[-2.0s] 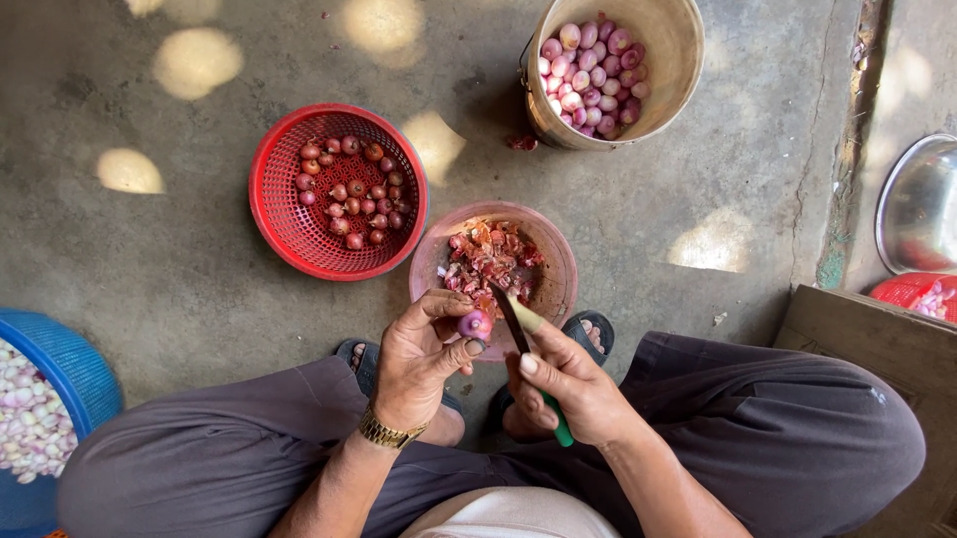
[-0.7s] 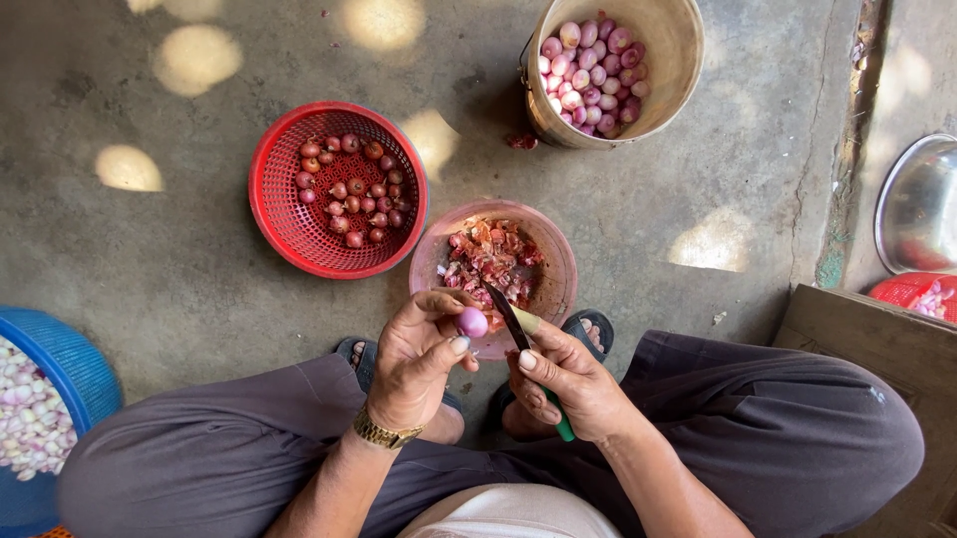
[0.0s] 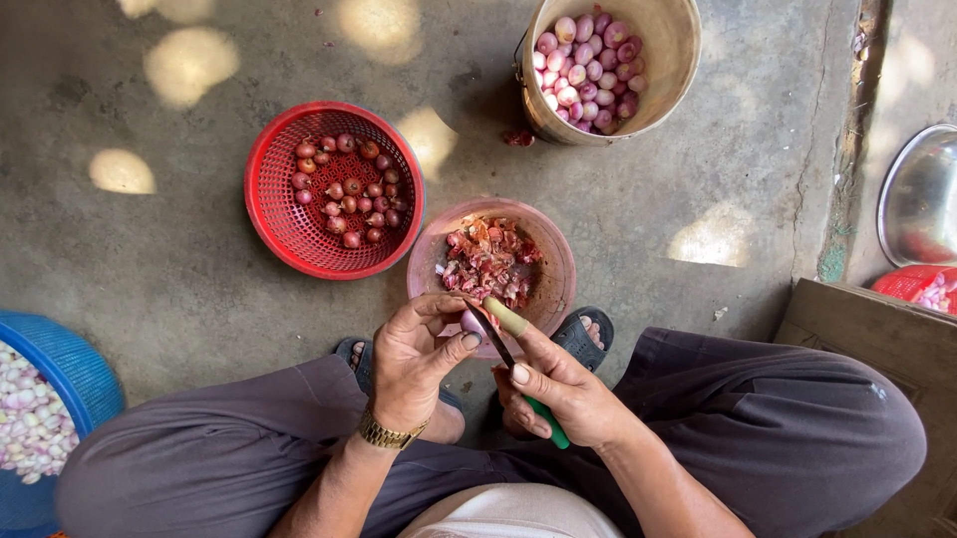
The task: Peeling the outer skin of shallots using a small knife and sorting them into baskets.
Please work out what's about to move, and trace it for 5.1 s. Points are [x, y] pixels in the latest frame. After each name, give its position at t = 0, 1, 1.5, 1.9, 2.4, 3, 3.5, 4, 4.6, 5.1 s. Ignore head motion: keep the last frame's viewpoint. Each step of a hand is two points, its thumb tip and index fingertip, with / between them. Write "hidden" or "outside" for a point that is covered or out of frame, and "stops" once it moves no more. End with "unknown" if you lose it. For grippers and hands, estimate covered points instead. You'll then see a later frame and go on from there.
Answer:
small knife with green handle: [516, 372] [531, 354] [508, 368] [522, 361] [535, 336] [523, 342] [520, 361] [518, 370] [505, 360] [509, 354]
shallot: [473, 321] [466, 316] [465, 323] [474, 320] [548, 189] hidden hidden hidden hidden hidden
shallot: [374, 235] [374, 235] [374, 235] [374, 235] [374, 235] [420, 269] [462, 299] [454, 309] [468, 315] [478, 326]
left hand: [474, 349]/[457, 307] [463, 336]/[458, 296] [473, 344]/[457, 311] [472, 347]/[461, 305] [500, 188]/[517, 158] [389, 214]/[380, 212] [459, 320]/[470, 281] [453, 328]/[446, 284] [465, 339]/[457, 302] [487, 344]/[471, 331]
right hand: [512, 374]/[487, 306] [525, 349]/[507, 298] [501, 377]/[482, 315] [513, 360]/[493, 309] [524, 316]/[518, 269] [505, 323]/[504, 261] [512, 356]/[487, 299] [500, 369]/[489, 296] [499, 378]/[483, 311] [503, 364]/[488, 322]

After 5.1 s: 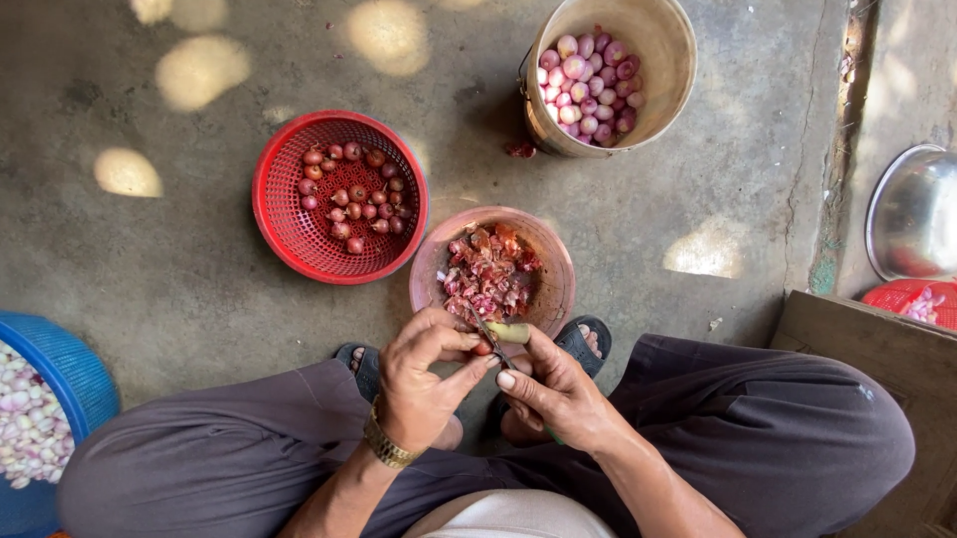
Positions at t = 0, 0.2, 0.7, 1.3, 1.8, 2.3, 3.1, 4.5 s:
small knife with green handle: [511, 371] [521, 379] [527, 378] [513, 371] [533, 363] [509, 377] [533, 372] [530, 365]
shallot: [481, 342] [482, 336] [465, 317] [476, 340] [471, 327] [468, 338] [478, 336] [483, 329]
left hand: [490, 360]/[475, 347] [491, 358]/[479, 316] [462, 345]/[457, 306] [487, 358]/[472, 339] [454, 337]/[467, 311] [469, 348]/[463, 322] [466, 345]/[475, 321] [469, 343]/[476, 308]
right hand: [505, 380]/[491, 337] [507, 371]/[494, 325] [513, 376]/[501, 312] [505, 384]/[491, 330] [521, 357]/[512, 300] [504, 397]/[488, 324] [523, 374]/[508, 311] [528, 360]/[507, 313]

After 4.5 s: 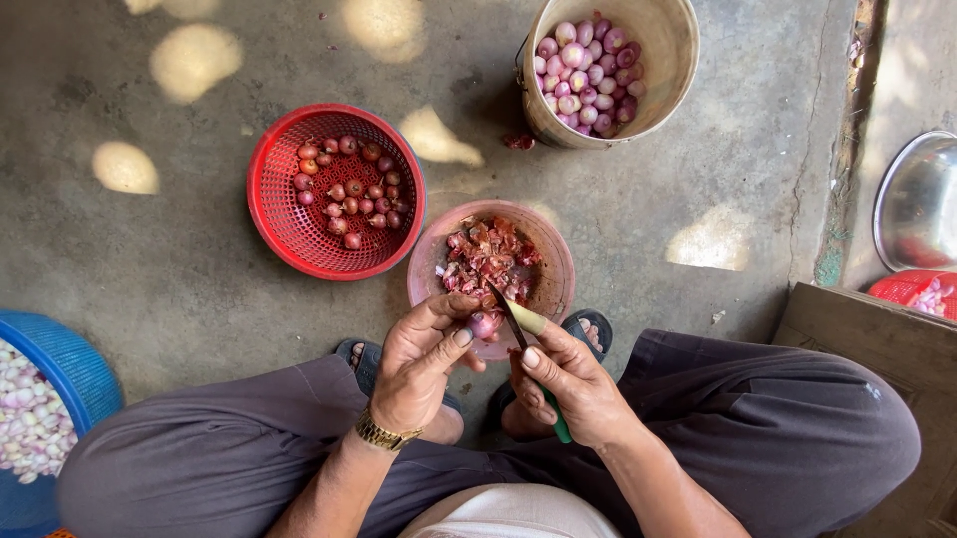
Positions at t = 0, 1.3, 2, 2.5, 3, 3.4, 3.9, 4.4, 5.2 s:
small knife with green handle: [529, 360] [517, 380] [522, 381] [534, 366] [529, 368] [547, 345] [536, 340] [522, 353] [496, 368]
shallot: [336, 226] [336, 226] [336, 226] [336, 226] [336, 226] [336, 226] hidden hidden [457, 319]
left hand: [467, 339]/[474, 303] [473, 350]/[461, 323] [478, 359]/[465, 329] [470, 342]/[478, 313] [475, 341]/[478, 311] [471, 318]/[482, 296] [427, 158]/[413, 130] [364, 215]/[347, 201] [456, 348]/[453, 302]
right hand: [527, 355]/[507, 308] [517, 384]/[490, 311] [528, 380]/[487, 320] [533, 363]/[499, 321] [528, 368]/[497, 320] [550, 335]/[531, 280] [534, 318]/[517, 278] [505, 324]/[500, 277] [494, 388]/[475, 314]

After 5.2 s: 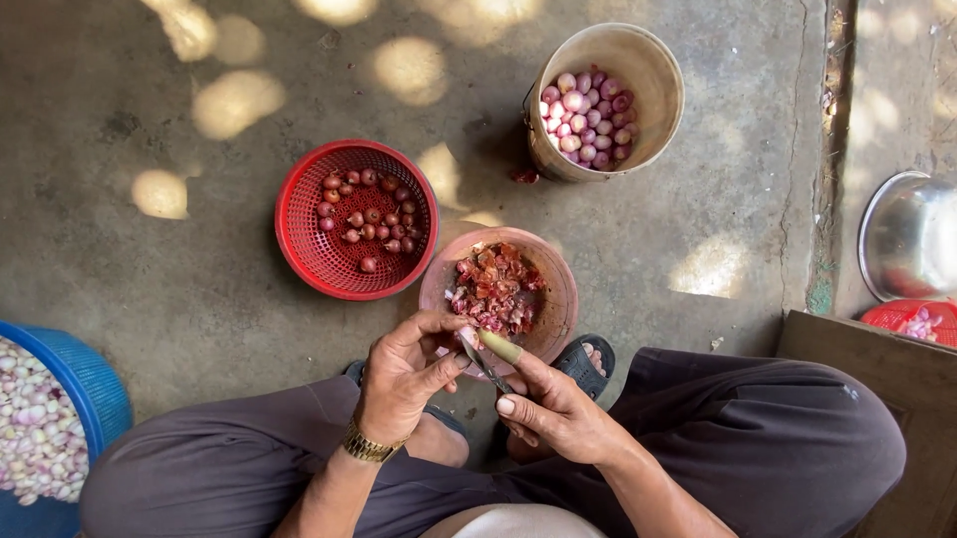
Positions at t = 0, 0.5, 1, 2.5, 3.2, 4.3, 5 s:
small knife with green handle: [501, 389] [505, 383] [526, 371] [518, 385] [524, 384] [543, 363] [532, 370]
shallot: [368, 265] [368, 265] [368, 265] [368, 265] [368, 265] hidden [475, 280]
left hand: [463, 369]/[460, 324] [482, 373]/[464, 345] [459, 348]/[464, 321] [474, 357]/[472, 320] [476, 358]/[474, 328] [399, 220]/[396, 215] [469, 293]/[473, 260]
right hand: [499, 407]/[481, 336] [500, 397]/[484, 336] [516, 366]/[504, 316] [514, 390]/[489, 325] [519, 391]/[494, 325] [533, 349]/[527, 303] [525, 367]/[510, 311]

